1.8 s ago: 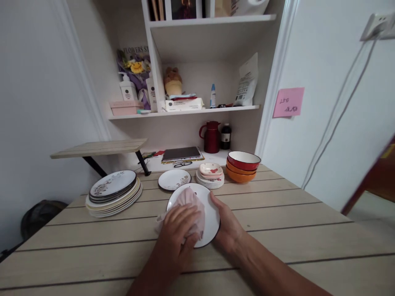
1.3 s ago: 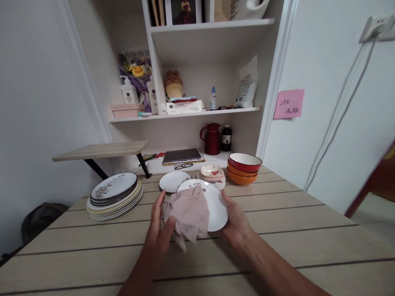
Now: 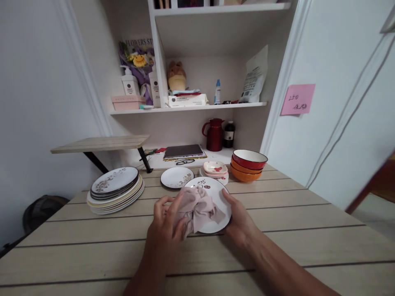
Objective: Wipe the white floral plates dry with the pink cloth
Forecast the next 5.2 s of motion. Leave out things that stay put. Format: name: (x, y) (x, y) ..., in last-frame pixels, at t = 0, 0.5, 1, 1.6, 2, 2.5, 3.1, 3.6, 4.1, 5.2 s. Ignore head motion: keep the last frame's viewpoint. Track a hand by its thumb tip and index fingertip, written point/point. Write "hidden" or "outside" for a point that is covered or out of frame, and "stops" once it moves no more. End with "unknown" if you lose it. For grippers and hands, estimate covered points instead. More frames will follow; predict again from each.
white floral plate with dark rim: (206, 206) (195, 224) (194, 225) (192, 232) (195, 218) (194, 218) (200, 214) (191, 225) (187, 226) (196, 216)
pink cloth: (197, 210) (191, 223) (198, 216) (192, 233) (204, 226) (207, 218) (195, 214) (191, 209) (203, 224) (191, 218)
left hand: (181, 218)/(183, 196) (183, 229)/(186, 220) (188, 231)/(189, 208) (173, 215)/(178, 203) (189, 224)/(196, 206) (211, 246)/(211, 227) (191, 224)/(195, 215) (189, 219)/(194, 208) (200, 229)/(210, 219) (187, 222)/(189, 211)
right hand: (219, 191)/(206, 192) (206, 200)/(192, 205) (205, 200)/(193, 205) (203, 204)/(191, 210) (210, 196)/(195, 202) (209, 197)/(194, 203) (214, 192)/(196, 198) (206, 197)/(190, 204) (204, 199)/(189, 208) (211, 195)/(195, 200)

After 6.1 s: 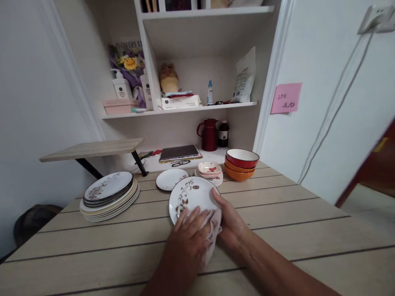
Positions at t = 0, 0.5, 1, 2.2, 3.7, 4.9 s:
white floral plate with dark rim: (194, 207) (183, 238) (196, 212) (188, 231) (196, 234) (191, 228)
pink cloth: (209, 230) (186, 213) (186, 213) (187, 233) (182, 230) (187, 204)
left hand: (203, 239)/(215, 222) (184, 223)/(187, 204) (181, 221)/(186, 204) (164, 208)/(183, 205) (179, 213)/(189, 209) (176, 212)/(186, 205)
right hand: (209, 191)/(191, 199) (194, 205)/(184, 206) (209, 192)/(194, 197) (203, 198)/(183, 212) (196, 233)/(175, 210) (189, 220)/(184, 202)

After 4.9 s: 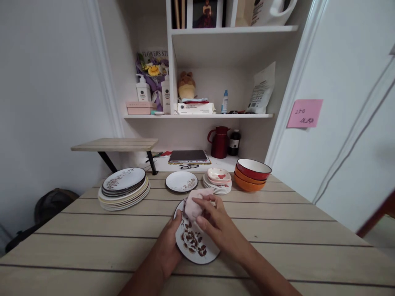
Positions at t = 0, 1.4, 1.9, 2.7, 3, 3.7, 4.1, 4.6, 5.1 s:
white floral plate with dark rim: (198, 229) (205, 237) (204, 237) (203, 235) (203, 234) (204, 238) (207, 241) (203, 238) (203, 237)
pink cloth: (197, 205) (199, 212) (214, 250) (198, 246) (210, 218) (217, 240) (195, 216) (212, 220) (191, 245)
left hand: (185, 211)/(194, 206) (187, 211)/(198, 208) (186, 211)/(199, 213) (180, 208)/(202, 214) (186, 212)/(195, 210) (188, 212)/(197, 211) (182, 210)/(202, 212) (188, 213)/(193, 208) (179, 208)/(201, 214)
right hand: (198, 220)/(194, 203) (202, 222)/(195, 208) (221, 259)/(203, 249) (213, 266)/(188, 253) (221, 224)/(210, 213) (225, 241)/(213, 234) (197, 247)/(188, 220) (217, 226)/(211, 220) (199, 274)/(191, 270)

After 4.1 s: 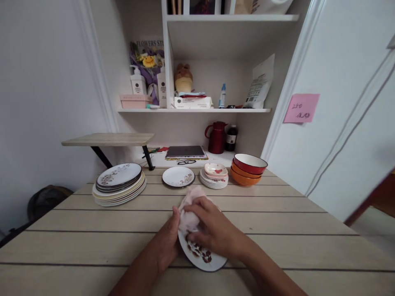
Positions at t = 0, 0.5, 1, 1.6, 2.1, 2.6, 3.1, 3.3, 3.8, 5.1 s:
white floral plate with dark rim: (203, 234) (200, 231) (200, 230) (197, 224) (198, 226) (198, 218) (202, 228) (202, 229) (200, 227) (196, 226)
pink cloth: (191, 210) (209, 214) (187, 238) (200, 198) (193, 244) (201, 198) (183, 201) (201, 195) (182, 230) (206, 239)
left hand: (179, 204)/(199, 206) (185, 207)/(190, 203) (176, 202)/(197, 208) (182, 206)/(189, 199) (180, 204)/(194, 204) (184, 204)/(189, 196) (183, 205)/(192, 200) (192, 212)/(190, 200) (178, 201)/(195, 206) (179, 204)/(190, 203)
right hand: (194, 240)/(184, 214) (214, 219)/(208, 214) (196, 266)/(188, 262) (201, 216)/(195, 206) (199, 265)/(194, 260) (200, 207)/(197, 192) (184, 218)/(186, 204) (200, 210)/(202, 203) (184, 247)/(176, 232) (200, 235)/(199, 228)

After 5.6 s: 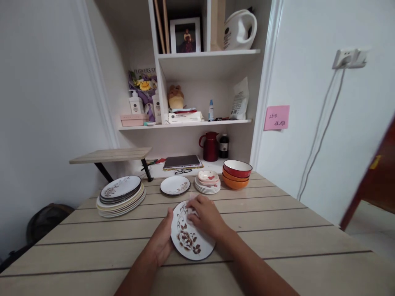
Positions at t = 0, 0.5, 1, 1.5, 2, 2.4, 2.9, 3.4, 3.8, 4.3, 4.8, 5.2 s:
pink cloth: (193, 211) (185, 233) (208, 248) (191, 218) (184, 247) (204, 242) (192, 227) (191, 243) (194, 231) (181, 229) (193, 231) (192, 209)
left hand: (176, 209)/(187, 208) (177, 209)/(188, 209) (179, 211)/(186, 209) (179, 211)/(185, 208) (180, 212)/(185, 210) (183, 214)/(185, 209) (182, 212)/(185, 207) (181, 212)/(184, 209) (183, 212)/(186, 207) (176, 208)/(188, 209) stops
right hand: (190, 219)/(187, 210) (179, 244)/(172, 230) (197, 237)/(196, 232) (189, 220)/(183, 213) (179, 250)/(173, 234) (192, 227)/(193, 220) (188, 219)/(185, 214) (179, 225)/(177, 223) (189, 230)/(184, 216) (187, 234)/(172, 221) (199, 237)/(187, 223) (198, 218)/(188, 200)

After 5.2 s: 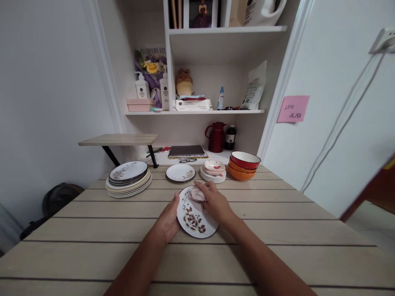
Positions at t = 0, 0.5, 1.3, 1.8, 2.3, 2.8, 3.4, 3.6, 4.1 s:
white floral plate with dark rim: (198, 211) (200, 215) (198, 211) (196, 213) (198, 217) (190, 206) (186, 199) (191, 196) (198, 213)
pink cloth: (197, 195) (186, 205) (184, 219) (210, 196) (214, 186) hidden hidden hidden hidden
left hand: (182, 194)/(193, 193) (181, 193)/(194, 195) (181, 193)/(192, 197) (185, 198)/(187, 193) (185, 198)/(189, 194) (180, 194)/(179, 187) (176, 193)/(174, 186) (181, 194)/(180, 185) (187, 200)/(192, 197)
right hand: (203, 204)/(194, 186) (192, 206)/(185, 200) (189, 234)/(181, 217) (212, 187)/(211, 187) (210, 185)/(215, 175) (201, 195)/(195, 185) (194, 201)/(193, 188) (200, 194)/(198, 187) (204, 200)/(200, 191)

